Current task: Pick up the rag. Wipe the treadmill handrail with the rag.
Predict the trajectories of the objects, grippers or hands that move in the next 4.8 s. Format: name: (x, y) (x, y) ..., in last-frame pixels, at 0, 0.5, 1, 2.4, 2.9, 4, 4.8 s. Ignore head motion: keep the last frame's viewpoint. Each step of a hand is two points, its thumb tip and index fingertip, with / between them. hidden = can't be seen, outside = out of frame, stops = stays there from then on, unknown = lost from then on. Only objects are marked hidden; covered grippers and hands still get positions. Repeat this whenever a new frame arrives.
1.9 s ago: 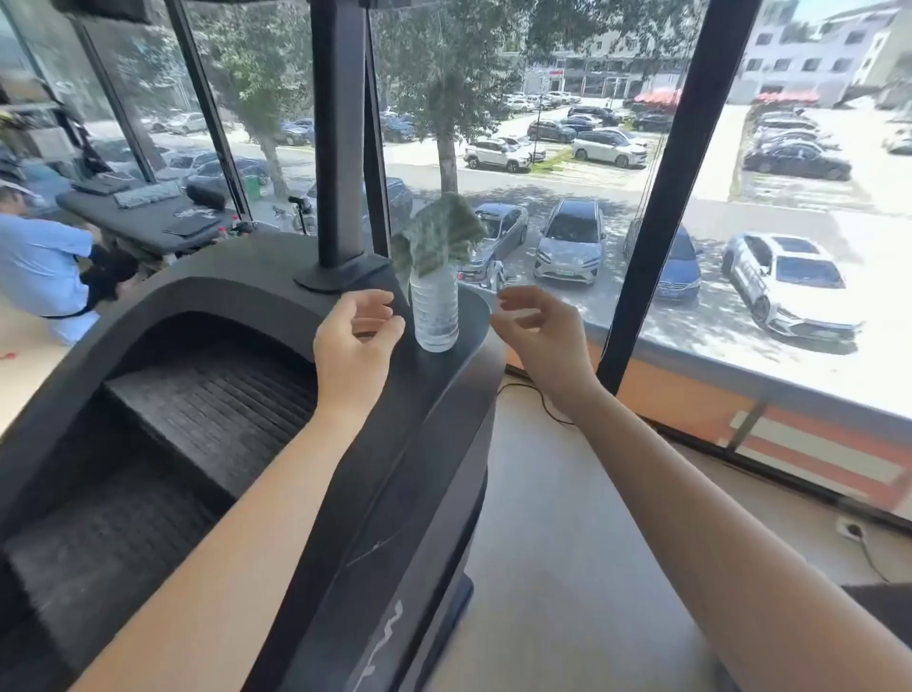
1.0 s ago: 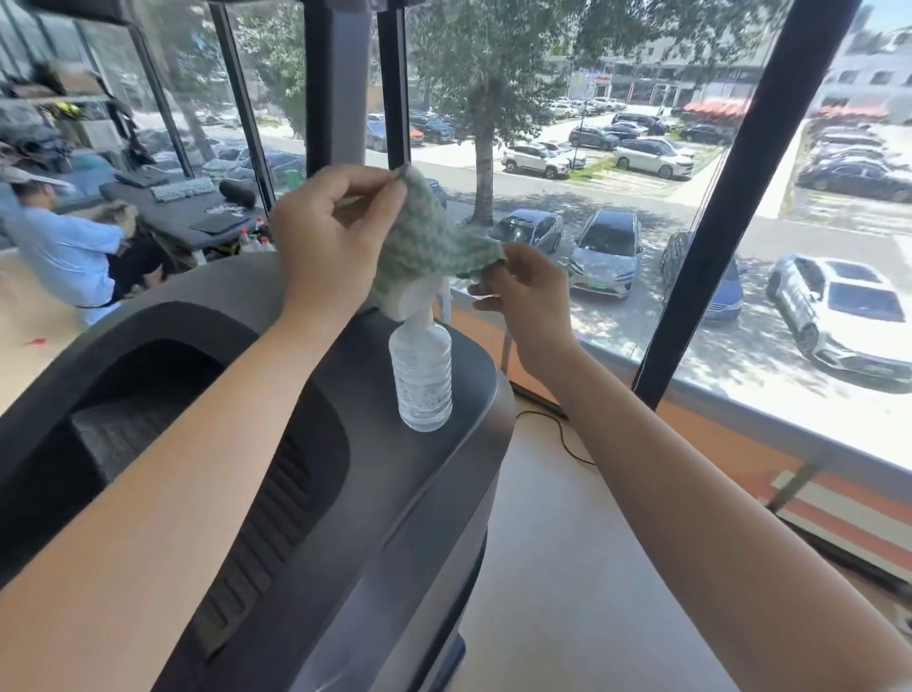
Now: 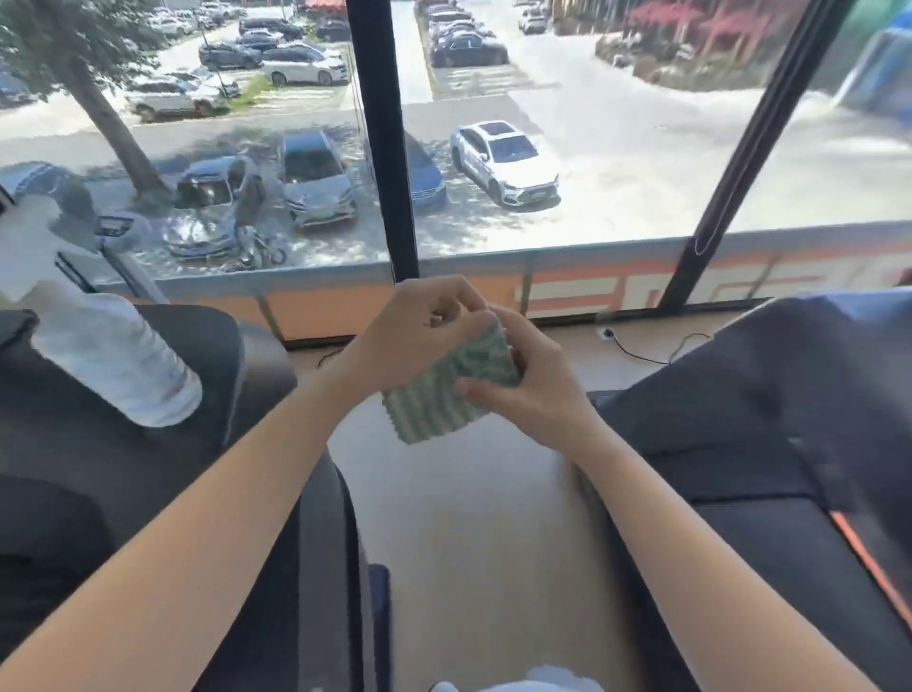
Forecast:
green striped rag: (447, 382) (698, 579) outside outside outside (884, 311) outside
left hand: (486, 318)/(479, 326) (666, 564)/(659, 553) outside outside outside (882, 298)/outside outside
right hand: (457, 378)/(466, 319) (760, 590)/(745, 592) outside outside outside (875, 303)/outside outside

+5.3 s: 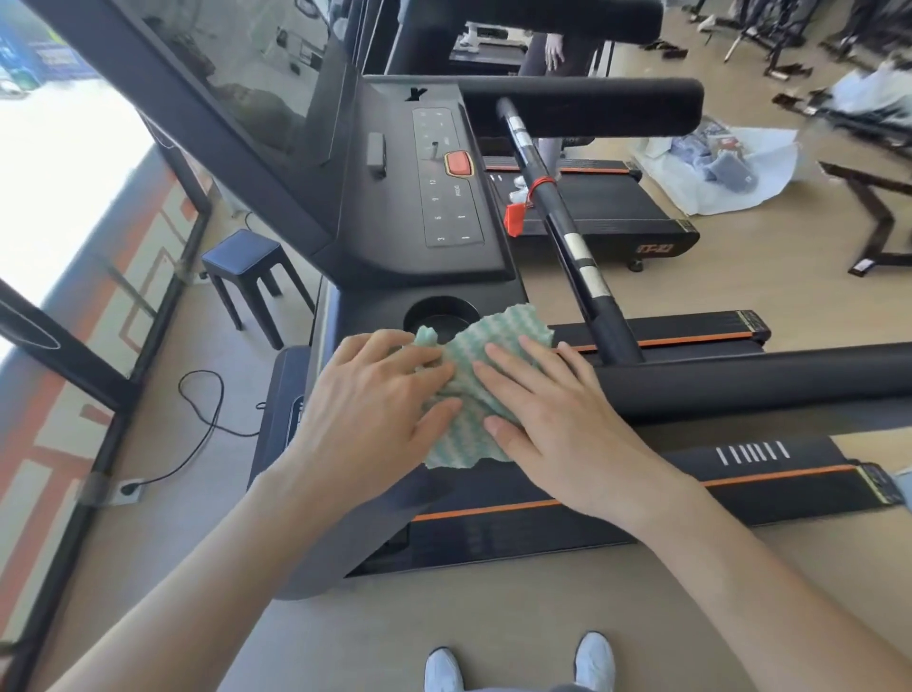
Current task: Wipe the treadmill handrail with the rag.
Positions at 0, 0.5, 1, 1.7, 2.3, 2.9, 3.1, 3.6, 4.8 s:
green striped rag: (472, 385) (411, 376) (375, 409) (479, 396) (429, 316) (437, 321) (433, 322) (435, 302) (452, 322)
left hand: (451, 400)/(440, 379) (401, 363)/(408, 324) (370, 439)/(361, 390) (423, 370)/(428, 356) (414, 391)/(399, 371) (413, 402)/(385, 373) stops
right hand: (491, 418)/(480, 370) (419, 374)/(425, 334) (396, 446)/(387, 381) (493, 407)/(473, 376) (418, 386)/(398, 321) (460, 413)/(460, 363) (470, 417)/(444, 359) (447, 334)/(422, 327) (460, 386)/(472, 352)

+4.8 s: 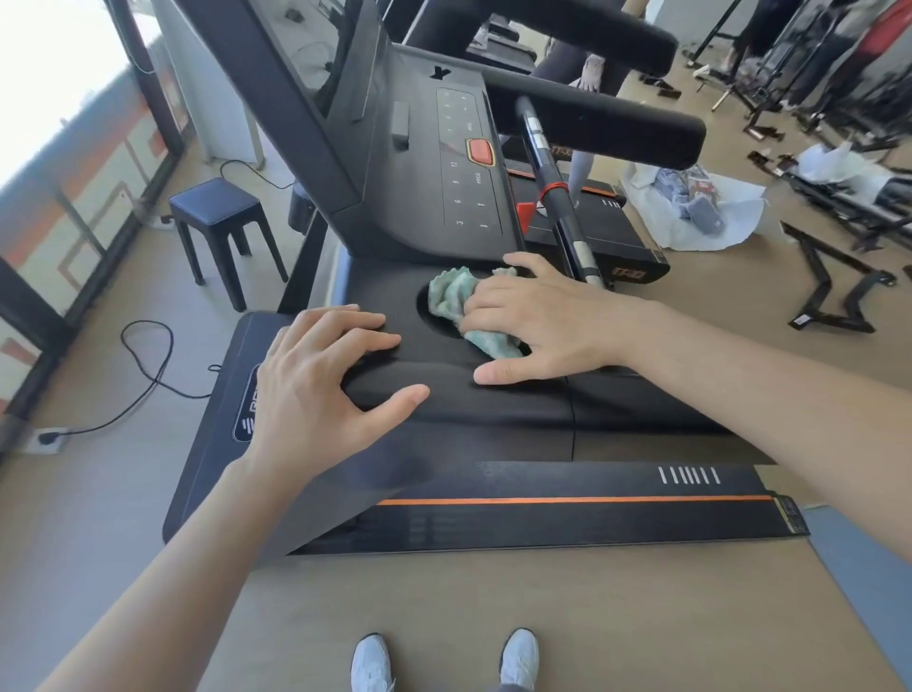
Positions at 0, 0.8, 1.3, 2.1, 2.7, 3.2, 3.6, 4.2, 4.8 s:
green striped rag: (467, 307) (469, 306) (531, 297) (539, 303) (463, 318) (481, 362) (549, 350) (544, 381) (654, 401)
left hand: (421, 380)/(391, 345) (420, 379)/(389, 347) (433, 371)/(410, 351) (430, 362)/(411, 347) (426, 375)/(403, 350) (442, 411)/(452, 349) (513, 308)/(522, 305) (529, 390)/(544, 369) (609, 428)/(631, 389)
right hand: (471, 372)/(479, 340) (450, 354)/(454, 297) (532, 306)/(534, 317) (541, 313)/(530, 293) (450, 372)/(430, 321) (510, 409)/(489, 374) (599, 330)/(591, 315) (565, 386)/(556, 356) (674, 441)/(688, 400)

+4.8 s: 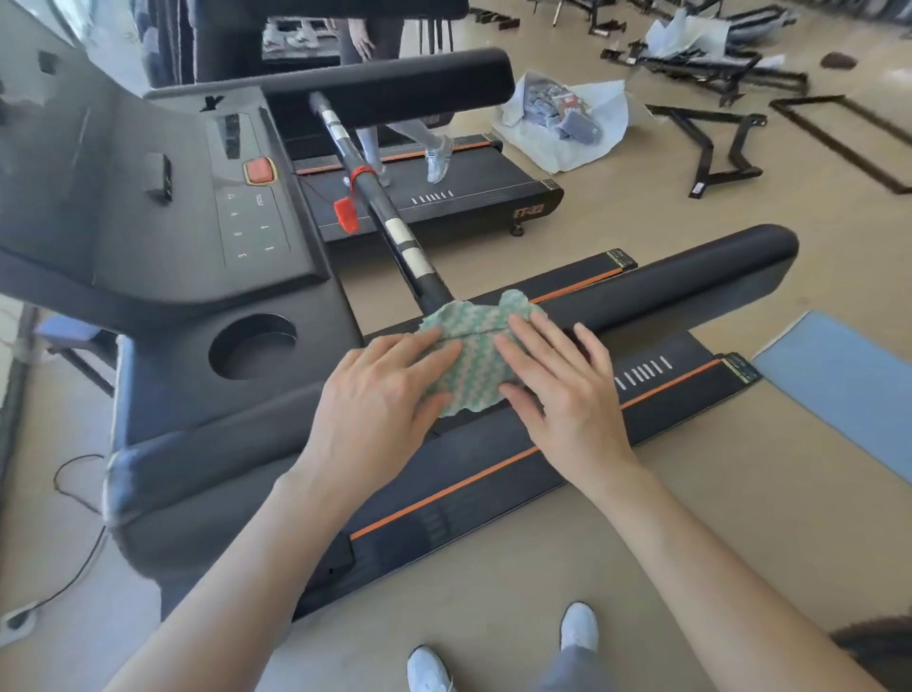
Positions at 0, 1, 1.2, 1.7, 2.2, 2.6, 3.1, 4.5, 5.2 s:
green striped rag: (475, 351) (625, 299) (659, 287) (739, 254) (778, 255) (777, 267) (775, 249) (754, 278) (781, 289)
left hand: (437, 395)/(448, 350) (603, 322)/(598, 289) (644, 305)/(634, 273) (716, 278)/(714, 245) (788, 241)/(774, 224) (780, 255)/(776, 243) (803, 248)/(749, 232) (748, 302)/(747, 306) (745, 305)/(757, 296)
right hand: (512, 378)/(506, 335) (637, 310)/(636, 272) (668, 294)/(668, 260) (749, 263)/(748, 230) (779, 268)/(766, 241) (774, 283)/(760, 256) (791, 262)/(760, 241) (781, 289)/(779, 279) (803, 276)/(808, 267)

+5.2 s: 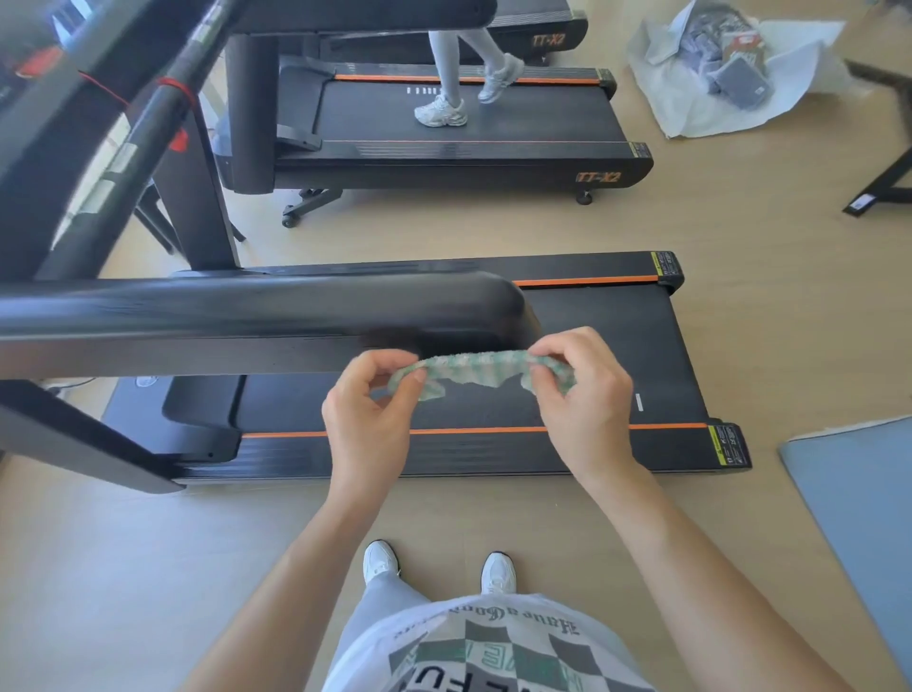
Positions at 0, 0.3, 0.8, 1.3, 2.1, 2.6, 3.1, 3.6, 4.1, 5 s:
green striped rag: (477, 370) (475, 365) (440, 354) (298, 354) (377, 357) (391, 356) (364, 360) (190, 367) (297, 372) (342, 363)
left hand: (414, 371)/(414, 366) (422, 358)/(420, 380) (389, 353)/(400, 356) (243, 366)/(221, 381) (337, 364)/(326, 350) (370, 366)/(339, 350) (300, 365)/(309, 352) (154, 382)/(162, 363) (122, 317)/(146, 273) (132, 310)/(158, 274)
right hand: (543, 363)/(542, 355) (527, 352)/(529, 368) (462, 364)/(487, 354) (311, 366)/(334, 348) (442, 360)/(433, 340) (426, 368)/(419, 354) (397, 363)/(394, 359) (199, 383)/(160, 361) (316, 386)/(305, 356) (353, 376)/(347, 354)

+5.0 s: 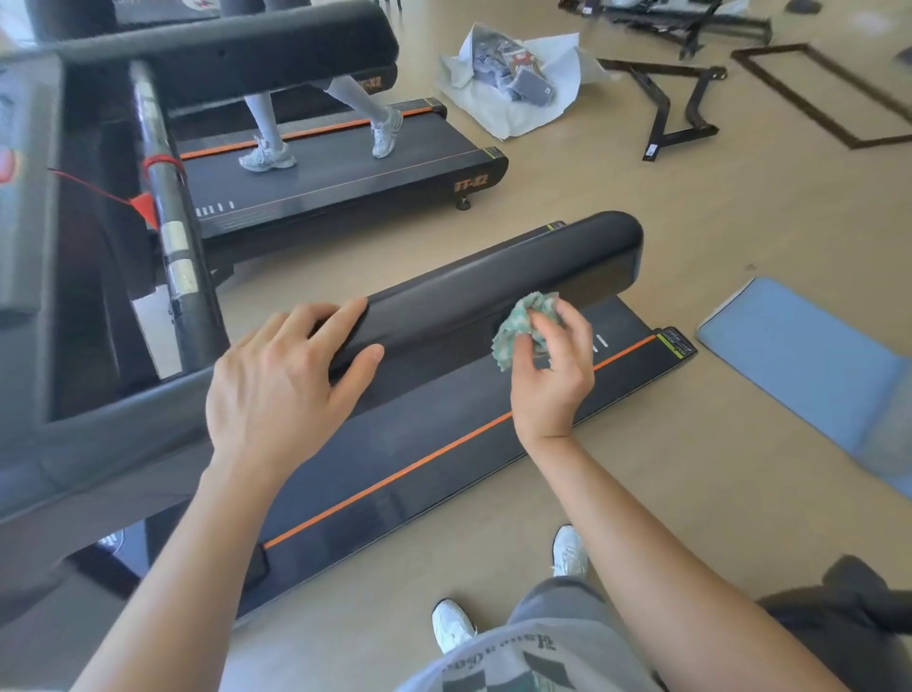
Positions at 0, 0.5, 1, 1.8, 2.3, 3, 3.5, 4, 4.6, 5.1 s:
green striped rag: (523, 328) (484, 352) (442, 364) (532, 319) (427, 377) (201, 485) (303, 410) (181, 501) (129, 483) (348, 387)
left hand: (361, 338)/(349, 304) (360, 336)/(347, 305) (364, 340)/(347, 305) (361, 335)/(347, 302) (276, 361)/(279, 333) (151, 422)/(164, 389) (65, 461)/(94, 420) (10, 444)/(54, 430) (12, 445)/(50, 433) (12, 450)/(48, 434)
right hand: (535, 336)/(531, 315) (500, 346)/(496, 336) (452, 363)/(448, 347) (526, 336)/(534, 301) (439, 378)/(430, 359) (214, 490)/(198, 468) (316, 429)/(304, 397) (202, 499)/(185, 483) (161, 483)/(131, 459) (359, 425)/(354, 369)

